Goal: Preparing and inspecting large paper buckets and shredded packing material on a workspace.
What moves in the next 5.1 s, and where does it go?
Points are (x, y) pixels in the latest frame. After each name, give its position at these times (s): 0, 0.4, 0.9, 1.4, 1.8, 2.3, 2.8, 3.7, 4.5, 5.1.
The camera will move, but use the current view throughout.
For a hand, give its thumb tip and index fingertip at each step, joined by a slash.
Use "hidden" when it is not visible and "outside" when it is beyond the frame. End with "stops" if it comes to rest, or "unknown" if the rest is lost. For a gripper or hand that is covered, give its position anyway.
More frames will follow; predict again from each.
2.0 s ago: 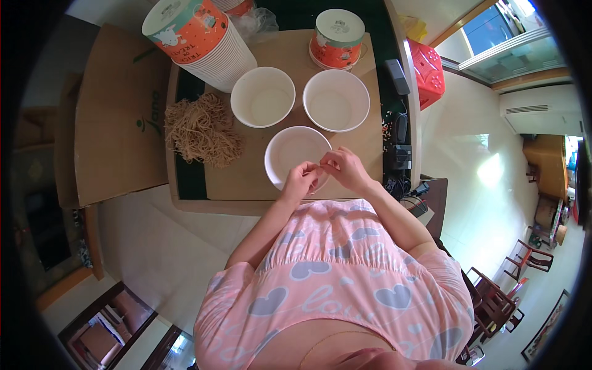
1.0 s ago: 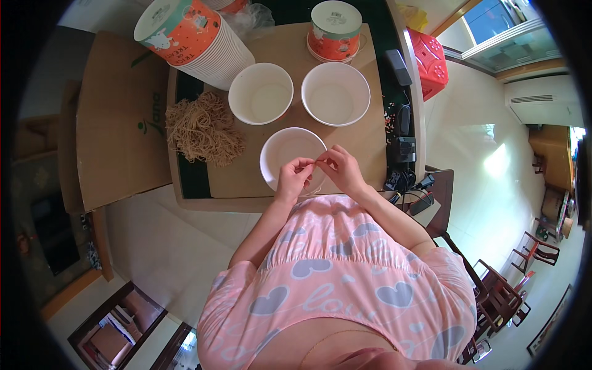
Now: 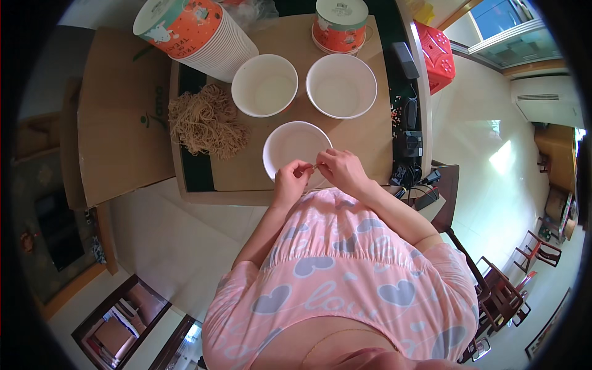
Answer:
orange paper bucket with white interior: (297, 154) (298, 160) (299, 163) (302, 166) (301, 167) (301, 168) (304, 172) (301, 172) (315, 166) (312, 165)
piece of tan twine: (314, 166) (315, 167) (315, 167) (315, 168) (313, 167) (316, 167) (319, 172) (333, 171) (265, 152) (272, 171)
left hand: (309, 168)/(310, 168) (311, 168)/(311, 169) (311, 169)/(311, 169) (311, 171)/(312, 170) (308, 170)/(309, 168) (314, 169)/(314, 166) (315, 176)/(314, 173) (322, 184)/(325, 186) (232, 172)/(239, 176) (265, 179)/(270, 181)
right hand: (322, 166)/(323, 164) (320, 168)/(321, 164) (321, 169)/(321, 167) (323, 170)/(323, 167) (322, 170)/(323, 168) (323, 169)/(324, 167) (326, 173)/(325, 167) (335, 168)/(337, 160) (305, 137)/(302, 128) (308, 206)/(307, 208)

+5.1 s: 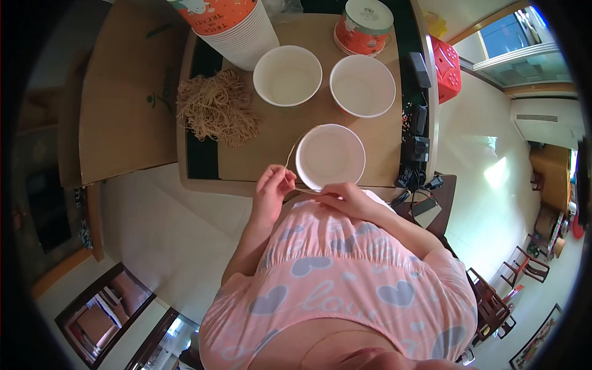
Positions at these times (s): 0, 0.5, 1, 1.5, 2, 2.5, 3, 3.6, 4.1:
orange paper bucket with white interior: (330, 158) (321, 141) (321, 141) (321, 141) (321, 141) (318, 141) (320, 146) stops
piece of tan twine: (289, 161) (306, 166) (324, 171) (341, 176) (351, 167) (332, 160) (336, 159) (342, 162) (343, 154)
left hand: (280, 169)/(285, 171) (307, 187)/(307, 191) (305, 191)/(302, 188) (340, 179)/(337, 179) (349, 167)/(343, 168) (322, 160)/(321, 154) (330, 162)/(328, 150) (335, 162)/(336, 151) (336, 165)/(338, 150)
right hand: (321, 200)/(319, 201) (356, 167)/(348, 160) (356, 171)/(358, 165) (344, 184)/(346, 177) (354, 171)/(355, 172) (341, 162)/(342, 158) (343, 163)/(342, 157) (347, 167)/(349, 162) (346, 158)/(348, 153)

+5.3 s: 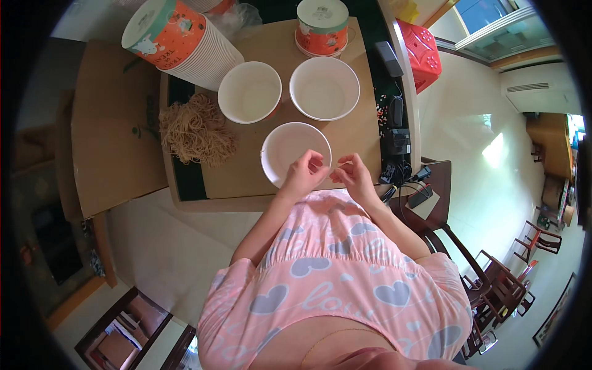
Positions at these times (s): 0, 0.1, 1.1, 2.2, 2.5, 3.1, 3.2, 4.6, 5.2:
orange paper bucket with white interior: (296, 155) (295, 155) (284, 148) (301, 158) (302, 160) (302, 157) (301, 156) (302, 162) (303, 162)
piece of tan twine: (330, 174) (329, 177) (309, 165) (319, 163) stops
left hand: (324, 166)/(320, 160) (323, 174)/(321, 162) (307, 169)/(307, 156) (317, 161)/(320, 161) (318, 162)/(320, 163) (327, 173)/(324, 172) (326, 173)/(324, 170) (317, 164)/(321, 165) (319, 167)/(320, 164)
right hand: (338, 168)/(340, 164) (336, 167)/(336, 167) (313, 160)/(315, 158) (311, 193)/(311, 188) (321, 161)/(323, 157) (326, 155)/(327, 156) (324, 159)/(326, 158) (330, 168)/(325, 160) (326, 169)/(327, 165)

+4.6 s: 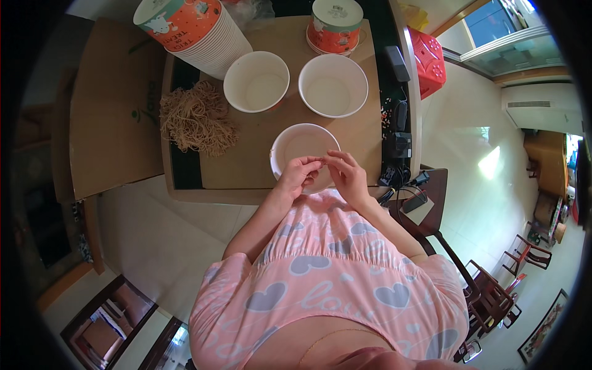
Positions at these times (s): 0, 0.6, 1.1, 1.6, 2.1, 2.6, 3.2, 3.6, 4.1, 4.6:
piece of tan twine: (323, 160) (324, 163) (319, 171) (315, 172) (317, 171) (313, 170) (315, 171) (316, 170) (317, 171) (321, 171)
left hand: (319, 161)/(322, 162) (320, 164)/(322, 162) (311, 171)/(311, 170) stops
right hand: (332, 166)/(327, 158) (327, 166)/(329, 163) (326, 174)/(326, 164) (323, 173)/(324, 171) (323, 173)/(324, 169) (321, 175)/(317, 170) (322, 173)/(324, 171) stops

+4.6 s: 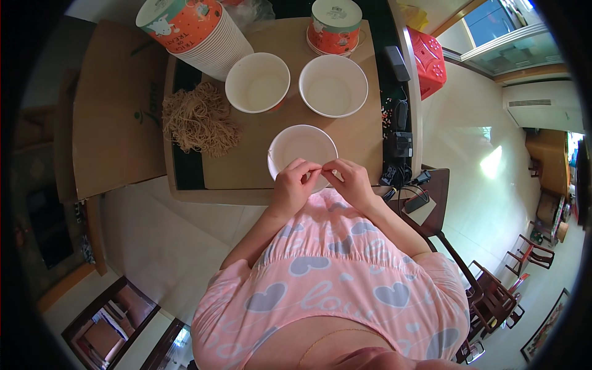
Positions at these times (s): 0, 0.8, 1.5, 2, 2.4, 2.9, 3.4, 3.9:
orange paper bucket with white interior: (302, 158) (302, 161) (303, 168) (314, 173) (319, 170) (311, 136) (336, 1) (333, 22)
piece of tan twine: (322, 170) (325, 176) (325, 170) (341, 148) hidden hidden hidden (332, 60)
left hand: (318, 174)/(318, 167) (320, 176)/(317, 177) (306, 179)/(309, 174) (284, 155)/(284, 150) (285, 156)/(288, 159) (258, 131)/(260, 93) (316, 14)/outside (237, 103)/(233, 89)
right hand: (326, 173)/(326, 169) (330, 177)/(330, 171) (335, 162)/(335, 158) (344, 131)/(336, 150) (331, 150)/(328, 150) (347, 119)/(336, 109) outside (388, 85)/(388, 75)

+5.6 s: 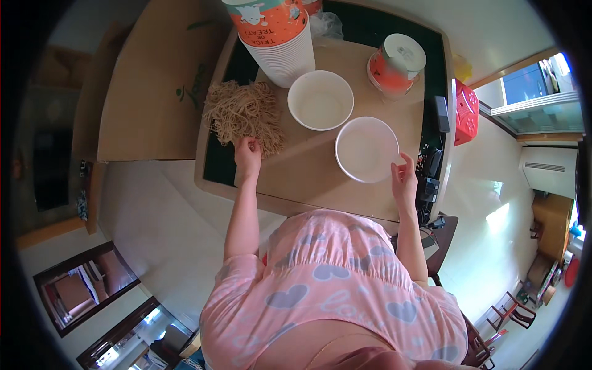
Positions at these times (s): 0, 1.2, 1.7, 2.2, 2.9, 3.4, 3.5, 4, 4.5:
orange paper bucket with white interior: (366, 150) (366, 150) (366, 150) (366, 150) (364, 150) (361, 171) (360, 169) (352, 160) (351, 162)
piece of tan twine: (250, 142) (348, 199) (368, 193) (375, 189) (388, 169) (366, 180) (366, 180) (365, 181) (366, 176)
left hand: (256, 142)/(254, 140) (344, 196)/(341, 198) (365, 189)/(362, 200) (373, 189)/(369, 190) (379, 179)/(381, 169) (362, 179)/(361, 169) (363, 179)/(363, 165) (357, 178)/(360, 167) (359, 184)/(362, 170)
right hand: (394, 166)/(401, 155) (351, 203)/(351, 198) (369, 198)/(371, 195) (377, 192)/(378, 191) (392, 171)/(392, 169) (372, 185)/(377, 182) (371, 186)/(376, 183) (370, 184)/(375, 180) (371, 177)/(376, 174)

